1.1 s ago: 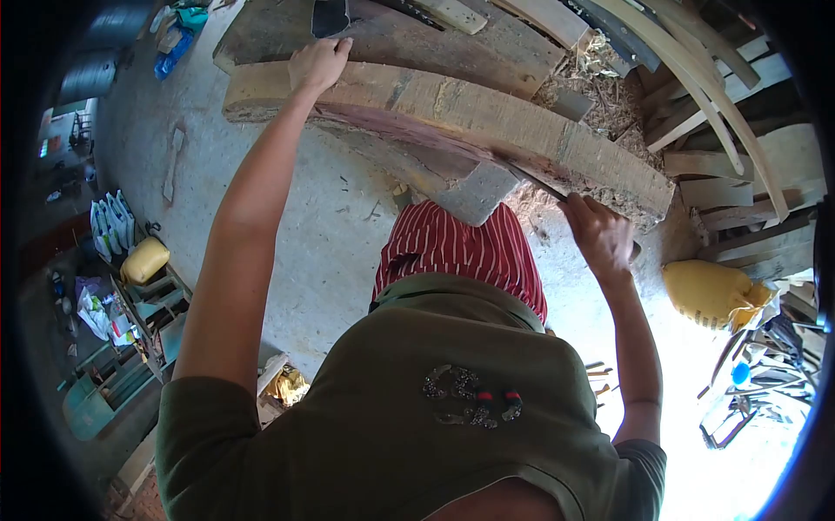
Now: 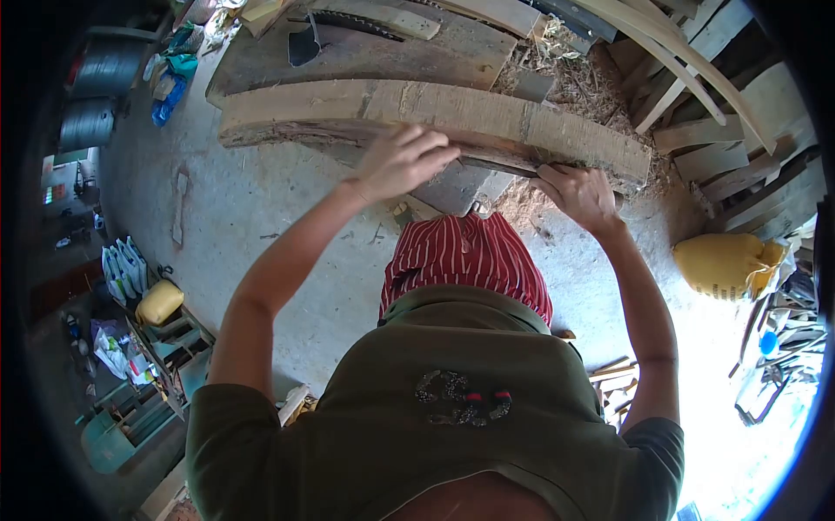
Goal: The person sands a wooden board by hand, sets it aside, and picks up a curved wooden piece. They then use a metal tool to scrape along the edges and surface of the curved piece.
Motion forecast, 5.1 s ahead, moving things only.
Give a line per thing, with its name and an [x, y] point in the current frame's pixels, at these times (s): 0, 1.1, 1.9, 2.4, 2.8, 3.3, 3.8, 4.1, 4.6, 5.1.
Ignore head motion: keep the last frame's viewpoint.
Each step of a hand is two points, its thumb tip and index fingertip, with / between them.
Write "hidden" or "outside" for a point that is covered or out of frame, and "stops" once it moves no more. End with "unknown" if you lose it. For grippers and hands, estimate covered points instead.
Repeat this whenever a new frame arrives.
flat metal scraper blade: [511, 169] [512, 116] [490, 124] [508, 170] [480, 160] [460, 156] [465, 157] [514, 102] [424, 108] [428, 108]
thick curved wooden piece: [444, 120] [440, 119] [426, 110] [451, 116] [437, 114] [431, 115] [439, 115] [434, 116] stops
long thin reddish bark strip: [411, 147] [304, 151] [184, 69] hidden hidden hidden hidden hidden hidden hidden
short wide reddish bark strip: hidden hidden hidden hidden hidden [412, 136] [429, 136] [434, 136] [422, 143] [322, 152]
left hand: [438, 155]/[443, 146] [272, 156]/[270, 153] [111, 85]/[107, 78] [431, 79]/[430, 63] [427, 88]/[415, 78] [425, 90]/[415, 74] [408, 151]/[416, 137] [407, 152]/[412, 140] [394, 159]/[399, 153] [305, 164]/[318, 156]
right hand: [536, 180]/[553, 172] [526, 156]/[538, 108] [519, 159]/[521, 115] [534, 189]/[540, 182] [498, 177]/[504, 165] [486, 169]/[488, 156] [490, 173]/[495, 159] [515, 144]/[533, 115] [452, 146]/[463, 96] [454, 143]/[465, 95]

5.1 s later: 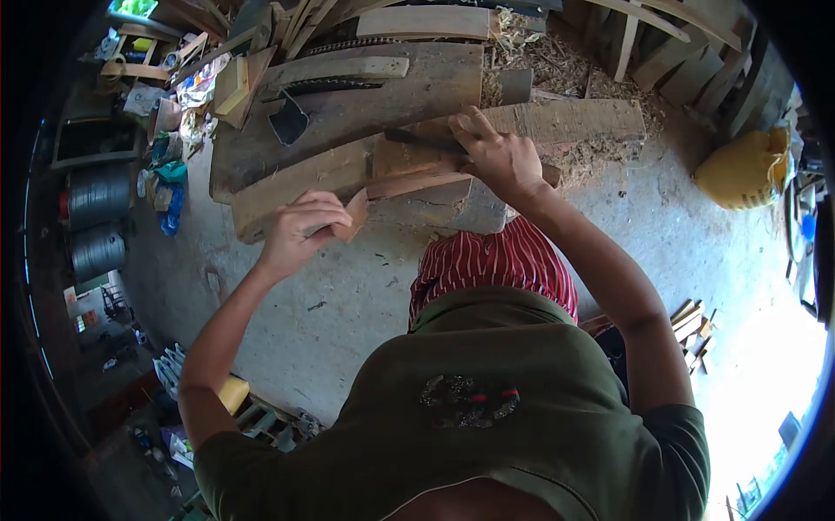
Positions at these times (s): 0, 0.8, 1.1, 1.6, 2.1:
flat metal scraper blade: [431, 142] [418, 143] [417, 144] [401, 154] [359, 153]
thick curved wooden piece: [437, 150] [413, 147] [428, 143] [388, 152] [374, 153]
short wide reddish bark strip: [350, 218] [388, 35] [606, 116] hidden hidden
small dark bark splinter: hidden hidden [368, 189] [377, 194] [339, 189]
left hand: [340, 234]/[350, 223] [298, 39]/[296, 18] [333, 129]/[330, 134] [352, 181]/[381, 184] [352, 181]/[350, 180]
right hand: [468, 166]/[459, 117] [469, 151]/[454, 115] [469, 151]/[457, 115] [436, 169]/[419, 131] [399, 168]/[380, 127]

